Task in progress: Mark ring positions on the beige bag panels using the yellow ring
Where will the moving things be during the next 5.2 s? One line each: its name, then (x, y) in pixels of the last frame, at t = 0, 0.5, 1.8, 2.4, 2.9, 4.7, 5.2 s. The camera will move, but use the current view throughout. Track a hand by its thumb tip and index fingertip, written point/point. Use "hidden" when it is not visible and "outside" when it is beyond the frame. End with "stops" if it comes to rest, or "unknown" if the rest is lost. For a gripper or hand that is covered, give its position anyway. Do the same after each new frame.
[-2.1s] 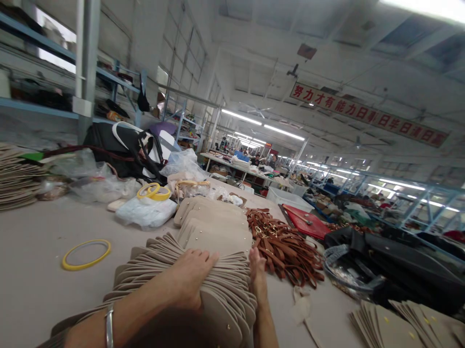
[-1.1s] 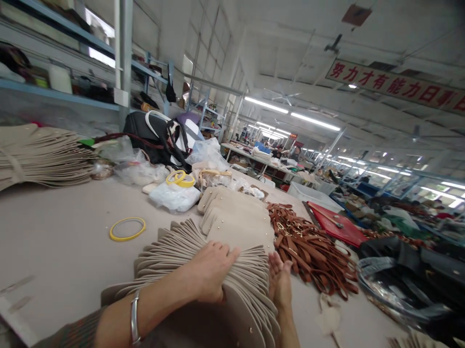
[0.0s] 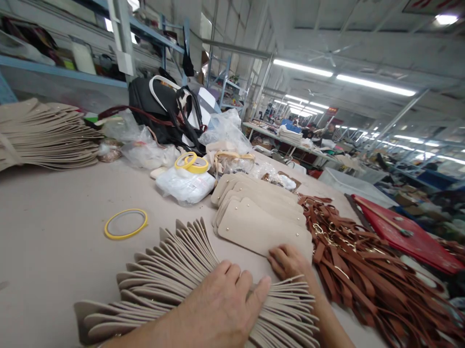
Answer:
stack of beige bag panels: (200, 295) (229, 280) (230, 328) (229, 324) (225, 315) (224, 317) (233, 288)
single beige studded bag panel: hidden (231, 312) outside outside outside outside outside
left hand: (249, 315)/(268, 280) (243, 305)/(263, 245) outside/(110, 288) outside/(152, 293) (161, 342)/(150, 283) outside/(183, 309) (186, 323)/(198, 275)
right hand: (272, 257)/(270, 254) (278, 242)/(273, 242) outside/(325, 347) outside/(319, 329) (265, 347)/(308, 315) outside outside/(209, 332)

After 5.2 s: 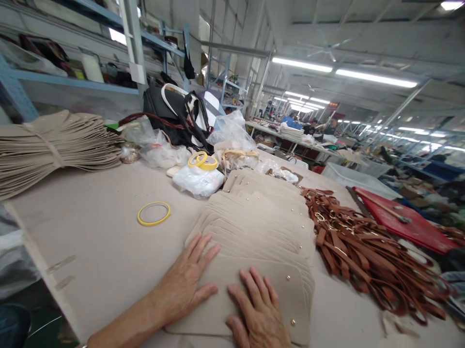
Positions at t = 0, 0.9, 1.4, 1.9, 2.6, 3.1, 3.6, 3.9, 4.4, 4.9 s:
thin yellow tape ring: (154, 214) (154, 214) (183, 245) (251, 322) outside outside outside outside (257, 330) (257, 330)
single beige studded bag panel: (236, 298) (236, 308) (240, 311) stops
right hand: (231, 314)/(231, 290) outside/(236, 334) unknown

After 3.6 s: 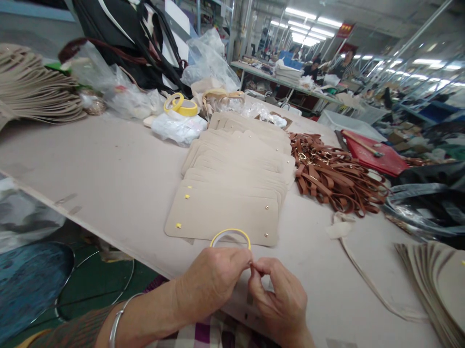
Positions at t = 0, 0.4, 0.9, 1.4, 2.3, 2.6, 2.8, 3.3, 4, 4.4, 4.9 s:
thin yellow tape ring: (231, 247) (245, 237) (236, 224) (235, 224) (229, 225) (231, 234) (233, 234) (234, 223) stops
single beige studded bag panel: (222, 216) (222, 216) (222, 216) (222, 216) (217, 227) (215, 229) (215, 229) (215, 229) (215, 229) (215, 229) (211, 228)
left hand: (244, 267)/(245, 275) (255, 256)/(258, 266) (249, 247)/(248, 248) (249, 248)/(247, 249) (243, 245)/(256, 230) (244, 251)/(252, 232) (244, 254)/(252, 245) (249, 240)/(249, 249) (247, 246)/(244, 249) stops
right hand: (259, 270)/(253, 271) (267, 242)/(268, 250) (266, 235)/(266, 240) (269, 235)/(273, 235) (265, 251)/(263, 251) (258, 254)/(250, 246) (255, 255)/(247, 255) (258, 237)/(258, 244) (263, 220)/(262, 224) (269, 225)/(270, 226) (264, 220)/(261, 223)

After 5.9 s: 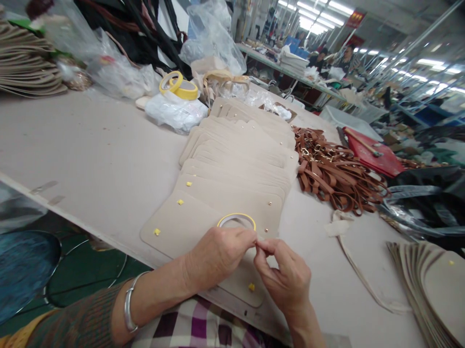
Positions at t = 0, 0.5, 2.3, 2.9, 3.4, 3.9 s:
thin yellow tape ring: (237, 229) (238, 225) (235, 217) (237, 228) (250, 225) (243, 220)
left hand: (251, 245)/(252, 249) (251, 246)/(248, 249) (243, 238)/(254, 238) (250, 247)/(256, 241) (262, 240)/(264, 245) (255, 242)/(251, 244)
right hand: (263, 249)/(255, 249) (272, 230)/(270, 234) (269, 244)/(266, 251) (261, 247)/(252, 247) (272, 229)/(270, 235) (270, 220)/(268, 224)

